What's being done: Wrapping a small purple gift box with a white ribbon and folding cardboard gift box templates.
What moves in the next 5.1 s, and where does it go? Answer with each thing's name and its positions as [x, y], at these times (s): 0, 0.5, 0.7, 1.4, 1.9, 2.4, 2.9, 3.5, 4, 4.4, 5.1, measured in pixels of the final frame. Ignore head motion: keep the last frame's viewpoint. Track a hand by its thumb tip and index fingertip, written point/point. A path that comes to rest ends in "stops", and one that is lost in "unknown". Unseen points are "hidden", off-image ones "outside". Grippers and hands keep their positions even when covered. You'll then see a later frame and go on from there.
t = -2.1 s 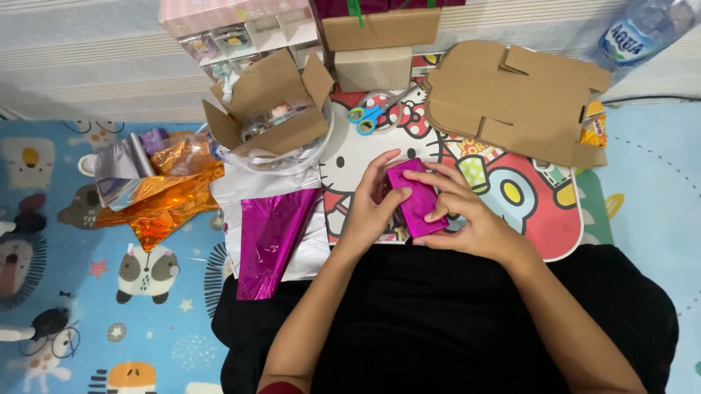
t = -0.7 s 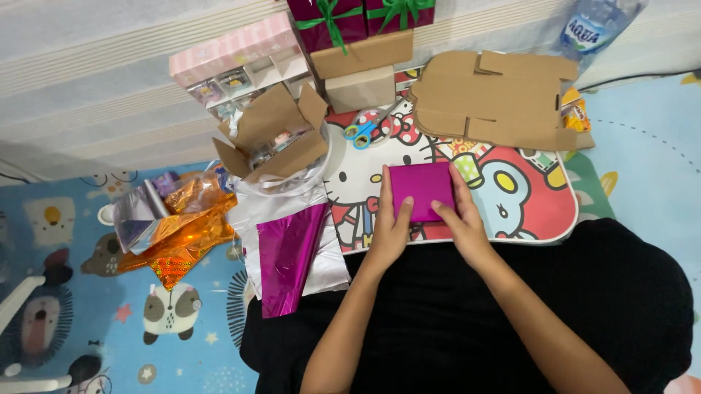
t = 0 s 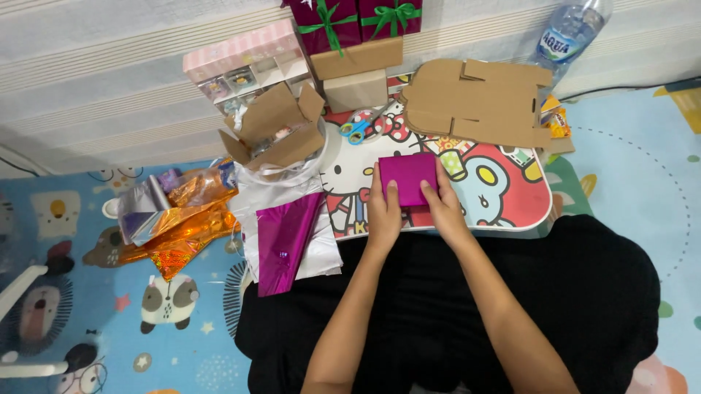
small purple gift box: [409, 180] [407, 182] [407, 182] [410, 181] [424, 179] [419, 177] [418, 177] [421, 177] [423, 182] [416, 188] [413, 190]
left hand: [393, 183]/[376, 162] [374, 177]/[361, 163] [372, 190]/[359, 169] [385, 190]/[376, 177] [374, 201]/[370, 186] [405, 184]/[383, 159] [407, 183]/[382, 155] [409, 183]/[393, 157] [410, 188]/[395, 161] [402, 192]/[388, 164] [400, 193]/[386, 165]
right hand: [423, 182]/[438, 158] [432, 180]/[452, 155] [445, 185]/[461, 160] [425, 192]/[439, 170] [471, 168]/[469, 156] [475, 157]/[461, 144] [430, 180]/[445, 146] [435, 175]/[445, 146] [441, 180]/[446, 154] [404, 262]/[404, 256] [394, 265]/[392, 261]

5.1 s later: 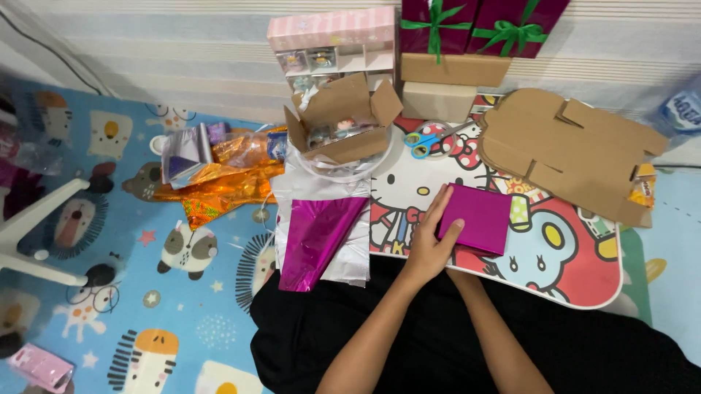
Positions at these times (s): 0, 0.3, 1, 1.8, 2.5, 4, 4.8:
small purple gift box: [475, 219] [477, 213] [471, 204] [471, 205] [483, 223] [470, 209] [470, 209]
left hand: [461, 220]/[454, 184] [466, 231]/[454, 194] [448, 204]/[436, 174] [441, 217]/[426, 186] [444, 254]/[454, 237] [437, 214]/[425, 182] [422, 215]/[418, 191]
right hand: [423, 283]/[421, 278] [429, 305]/[426, 296] [486, 209]/[511, 183] [484, 227]/[520, 196] [500, 230]/[527, 203] [502, 227]/[534, 200] [482, 231]/[526, 199]

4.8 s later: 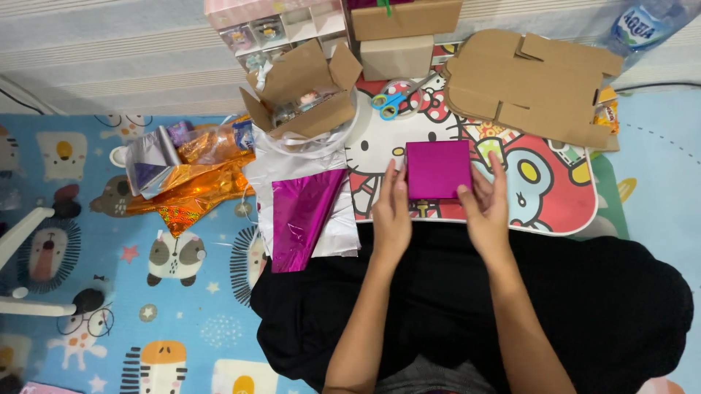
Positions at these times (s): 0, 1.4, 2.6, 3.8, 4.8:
purple and silver foil sheet: [303, 216] [322, 205] [342, 222] [318, 224] [318, 224]
left hand: [397, 181]/[390, 159] [305, 207]/[282, 184] [342, 204]/[329, 183] [374, 204]/[381, 192] [424, 176]/[393, 142]
right hand: [458, 188]/[495, 150] [500, 215]/[508, 196] [344, 148]/[341, 140] [468, 156]/[464, 144] [477, 175]/[514, 143]

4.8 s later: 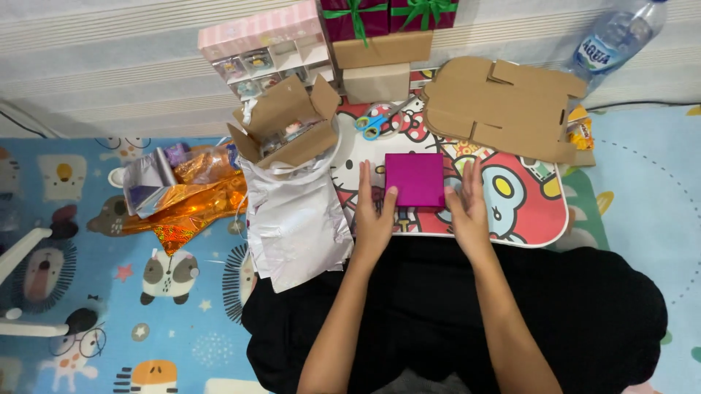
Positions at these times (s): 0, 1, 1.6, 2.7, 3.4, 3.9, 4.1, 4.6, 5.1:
blue-handled scissors: [379, 121] [379, 121] [379, 121] [376, 135] [454, 95] [459, 103] stops
left hand: [395, 190]/[365, 158] [431, 218]/[401, 178] [418, 212]/[400, 189] [422, 217]/[397, 183] [421, 221]/[395, 185] [423, 220]/[394, 183] [421, 220]/[394, 184] [414, 213]/[389, 181] [411, 217]/[376, 175]
right hand: [446, 189]/[480, 158] [398, 163]/[399, 148] [300, 191]/[296, 178] [389, 154]/[370, 121] [452, 118]/[461, 86] [391, 145]/[386, 139] [379, 145]/[377, 143] [427, 155]/[423, 147] [420, 199]/[433, 166]

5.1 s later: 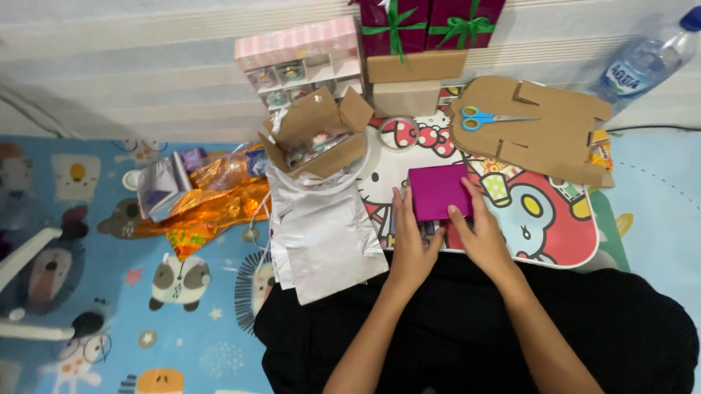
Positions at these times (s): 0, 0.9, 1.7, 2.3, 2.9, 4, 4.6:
white ribbon: [321, 186] [321, 171] [322, 183] [325, 179] [363, 139] [482, 190] [543, 207]
purple and silver foil sheet: [331, 244] [324, 228] stops
left hand: [443, 229]/[409, 185] [317, 218]/[318, 209] [302, 197]/[318, 194] [316, 194]/[326, 183] [323, 199]/[329, 185] [489, 255]/[489, 226] [413, 200]/[420, 193]
right hand: [451, 211]/[464, 179] [346, 164]/[345, 161] [345, 175]/[350, 173] [341, 163]/[346, 165] [405, 107]/[403, 101] [516, 216]/[548, 182] [635, 212]/[684, 181]

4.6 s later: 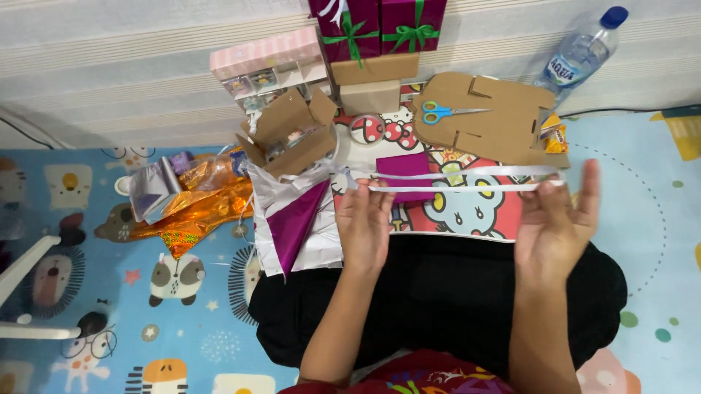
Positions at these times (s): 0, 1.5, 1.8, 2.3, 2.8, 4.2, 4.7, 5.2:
white ribbon: [460, 187] [492, 188] [493, 190] [460, 170] [441, 196] [414, 197] [409, 184] [407, 186]
left hand: [362, 189]/[368, 182] [436, 234]/[431, 232] [395, 239]/[388, 245] [408, 192]/[409, 191] [392, 201]/[393, 201] [255, 204]/[255, 205] [268, 195]/[256, 193] [373, 190]/[374, 198]
right hand: [548, 188]/[591, 160] [557, 152]/[589, 135] [634, 130]/[674, 125] [500, 185]/[488, 151] [493, 202]/[488, 207] [582, 189]/[589, 199] [564, 177]/[565, 175] [442, 185]/[441, 192]

